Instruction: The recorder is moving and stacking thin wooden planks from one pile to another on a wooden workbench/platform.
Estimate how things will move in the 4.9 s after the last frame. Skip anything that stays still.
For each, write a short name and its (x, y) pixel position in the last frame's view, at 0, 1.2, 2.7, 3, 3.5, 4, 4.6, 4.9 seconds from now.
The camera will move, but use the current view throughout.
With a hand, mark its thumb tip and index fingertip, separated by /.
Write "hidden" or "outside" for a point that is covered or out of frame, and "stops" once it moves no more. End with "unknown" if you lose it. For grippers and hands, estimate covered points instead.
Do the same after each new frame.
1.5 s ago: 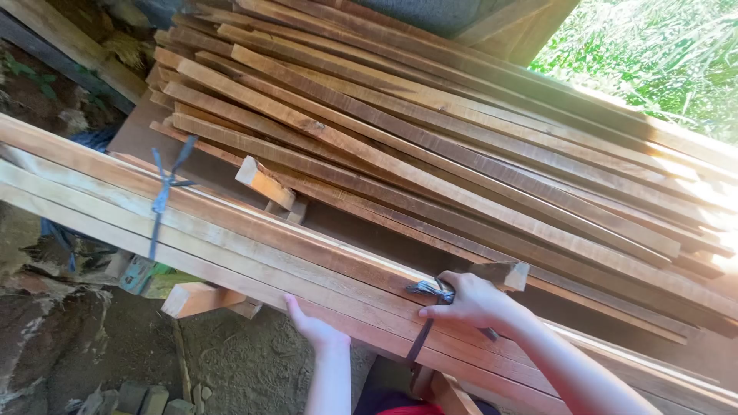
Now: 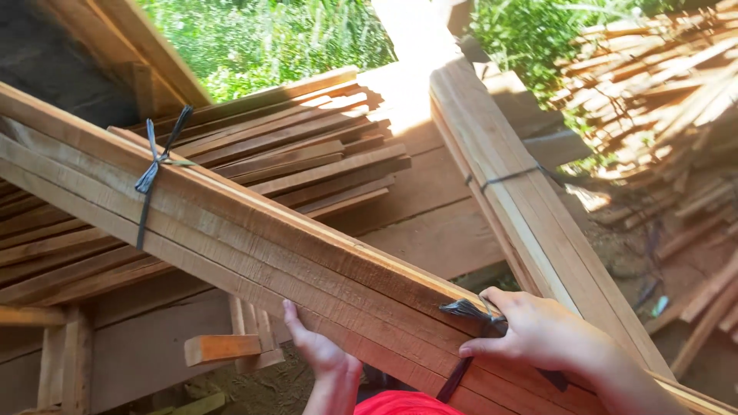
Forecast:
tied bundle of wooden planks: (386, 317) (515, 213) (488, 145) (489, 144) (489, 149) (478, 146) (479, 126) (482, 101)
left hand: (281, 306)/(305, 283) (452, 163)/(454, 167) (458, 111)/(459, 120) (459, 110)/(460, 119) (467, 112)/(460, 119) (457, 124)/(451, 129) (472, 224)/(462, 224) (502, 254)/(492, 251)
right hand: (459, 355)/(478, 309) (576, 250)/(574, 254) (515, 169)/(519, 197) (517, 168)/(518, 194) (519, 172)/(519, 194) (514, 168)/(524, 180) (543, 238)/(553, 230) (563, 271)/(564, 265)

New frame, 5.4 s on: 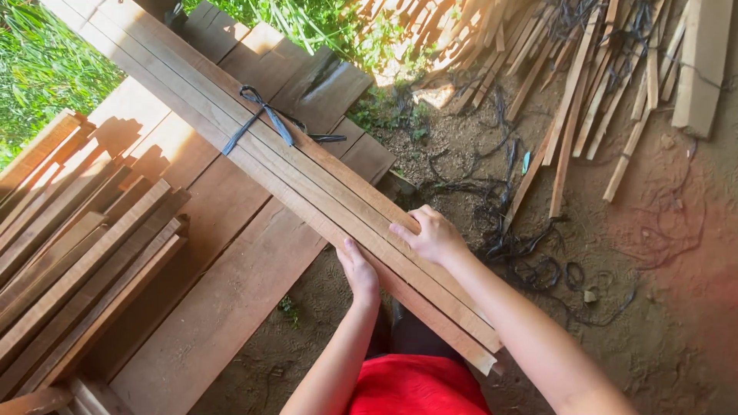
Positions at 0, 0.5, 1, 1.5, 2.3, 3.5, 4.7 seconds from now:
tied bundle of wooden planks: (227, 104) (245, 99) (261, 109) (261, 107) (252, 112) (259, 114) (250, 121)
left hand: (346, 241)/(340, 232) (349, 234)/(351, 230) (354, 237)/(358, 230) (357, 244)/(360, 237) (383, 292)/(394, 276) (381, 288)/(396, 270) (261, 207)/(263, 205)
right hand: (390, 230)/(411, 213) (399, 222)/(421, 216) (407, 224)/(425, 222) (415, 232)/(425, 229) (451, 249)/(444, 262) (458, 255)/(454, 246) (349, 192)/(368, 174)

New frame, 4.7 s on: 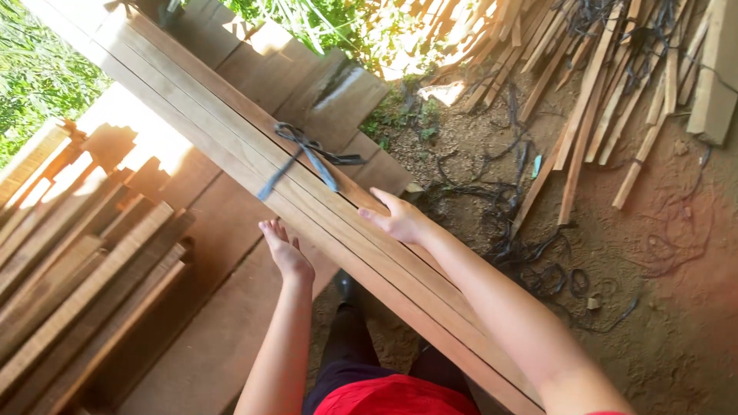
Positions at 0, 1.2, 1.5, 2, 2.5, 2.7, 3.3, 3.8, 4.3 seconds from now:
tied bundle of wooden planks: (248, 136) (296, 176) (299, 175) (300, 171) (300, 167) (296, 168) (279, 158) (283, 147) (248, 101)
left hand: (262, 225)/(263, 220) (198, 136)/(210, 132) (211, 135)/(212, 140) (208, 136)/(231, 138) (217, 148)/(250, 146) (210, 148)/(226, 149) (268, 164)/(258, 138) (274, 176)/(249, 145) (252, 250)/(227, 228)
right hand: (360, 212)/(376, 188) (267, 127)/(275, 123) (266, 123)/(271, 121) (269, 109)/(270, 129) (272, 98)/(269, 132) (275, 106)/(301, 111) (280, 185)/(300, 135) (284, 185)/(296, 136) (268, 237)/(263, 202)

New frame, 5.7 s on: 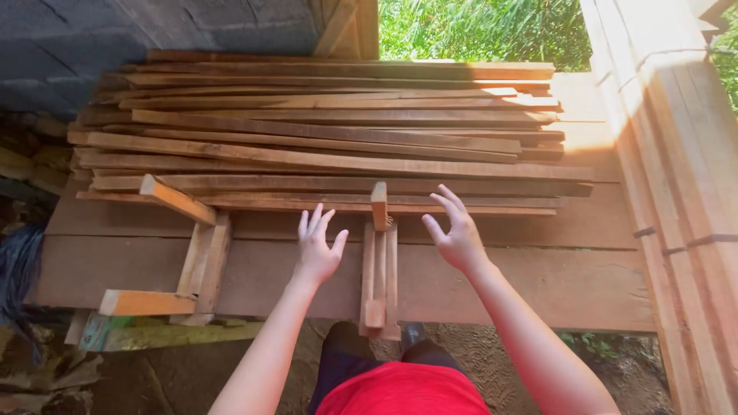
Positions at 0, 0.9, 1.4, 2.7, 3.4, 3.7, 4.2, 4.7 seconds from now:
thin brown wooden plank: (340, 186) (340, 186) (340, 186) (304, 205) (301, 197) (271, 183) (290, 246) (308, 250)
left hand: (345, 234)/(332, 212) (264, 213)/(258, 192) (268, 219)/(264, 188) (264, 219)/(257, 195) (259, 207)/(257, 186) (223, 190)/(215, 168) (253, 253)/(249, 237) (276, 258)/(270, 239)
right hand: (426, 220)/(433, 196) (311, 212)/(329, 184) (336, 213)/(354, 188) (301, 209)/(312, 193) (323, 205)/(328, 184) (300, 195)/(309, 172) (315, 258)/(323, 237) (313, 258)/(330, 240)

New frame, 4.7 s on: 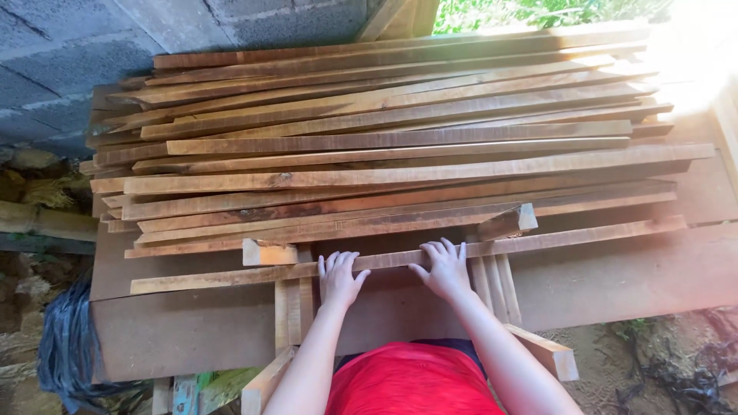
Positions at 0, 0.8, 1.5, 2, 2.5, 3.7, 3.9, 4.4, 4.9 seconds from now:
thin brown wooden plank: (401, 258) (405, 322) (402, 322) (404, 319) (397, 320) (407, 323) stops
thin orange-tan wooden plank: (398, 214) (398, 214) (398, 214) (398, 214) (398, 214) (398, 214) (397, 214) (399, 207) (409, 248)
left hand: (368, 272)/(355, 253) (364, 337)/(354, 313) (352, 333)/(346, 314) (366, 328)/(358, 310) (366, 327)/(358, 312) (359, 243)/(352, 228) (353, 240)/(345, 220) (350, 221)/(343, 214) (355, 264)/(346, 253)
right hand: (412, 267)/(425, 245) (420, 327)/(429, 307) (410, 328)/(421, 306) (406, 327)/(421, 310) (408, 325)/(418, 307) (415, 240)/(427, 221) (421, 233)/(427, 213) (428, 211)/(432, 204) (463, 255)/(470, 241)

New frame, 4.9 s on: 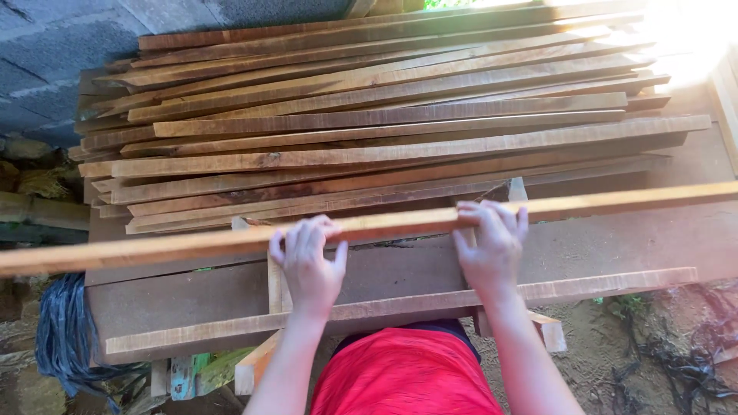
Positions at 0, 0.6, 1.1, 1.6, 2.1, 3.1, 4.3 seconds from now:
thin orange-tan wooden plank: (398, 222) (394, 244) (392, 243) (398, 254) (400, 285) stops
left hand: (346, 242)/(337, 231) (349, 259)/(344, 251) (369, 271)/(365, 268) (371, 318)/(373, 309) stops
right hand: (454, 231)/(460, 216) (423, 249)/(426, 236) (392, 244)/(405, 226) (385, 258)/(392, 243) (391, 291)/(397, 274) (388, 293)/(395, 278) (383, 296)/(392, 274)

